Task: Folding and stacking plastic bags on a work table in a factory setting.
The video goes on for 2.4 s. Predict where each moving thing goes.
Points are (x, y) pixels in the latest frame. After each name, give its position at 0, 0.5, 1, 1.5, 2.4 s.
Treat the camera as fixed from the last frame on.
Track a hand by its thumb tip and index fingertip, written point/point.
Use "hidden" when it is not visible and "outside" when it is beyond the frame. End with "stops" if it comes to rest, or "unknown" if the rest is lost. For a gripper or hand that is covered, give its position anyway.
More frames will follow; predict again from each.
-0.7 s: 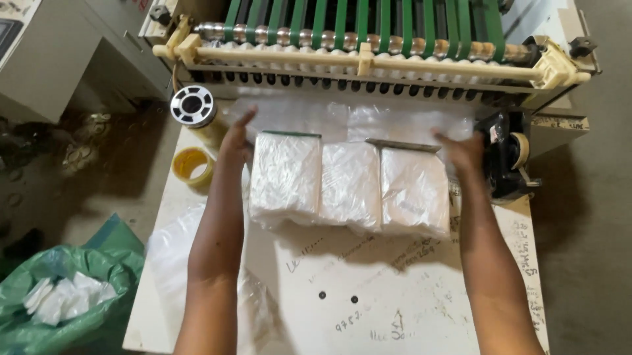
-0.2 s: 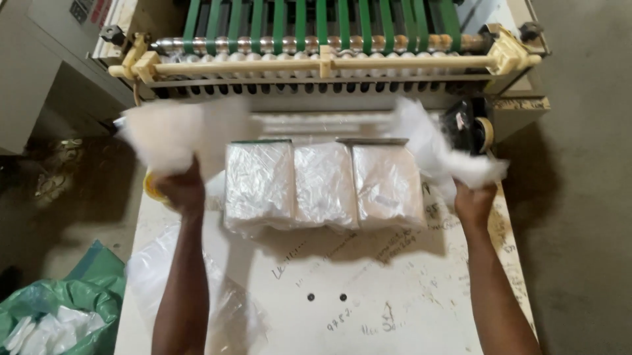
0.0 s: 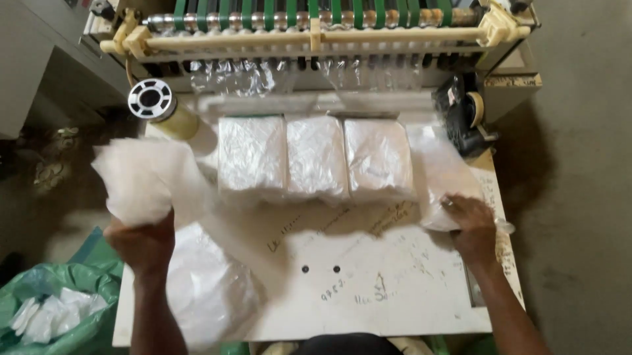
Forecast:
bunch of clear plastic bags: (153, 182) (329, 299) (343, 223) (332, 262) (321, 296)
bunch of clear plastic bags: (446, 179) (436, 228) stops
left hand: (170, 194)/(150, 203) (292, 272)/(308, 268) (325, 259)/(319, 252) (309, 277)/(309, 281) (304, 283)/(297, 272)
right hand: (446, 217)/(443, 197) (390, 261)/(340, 266) (355, 250)/(356, 236) (363, 298)/(374, 257) (327, 302)/(330, 283)

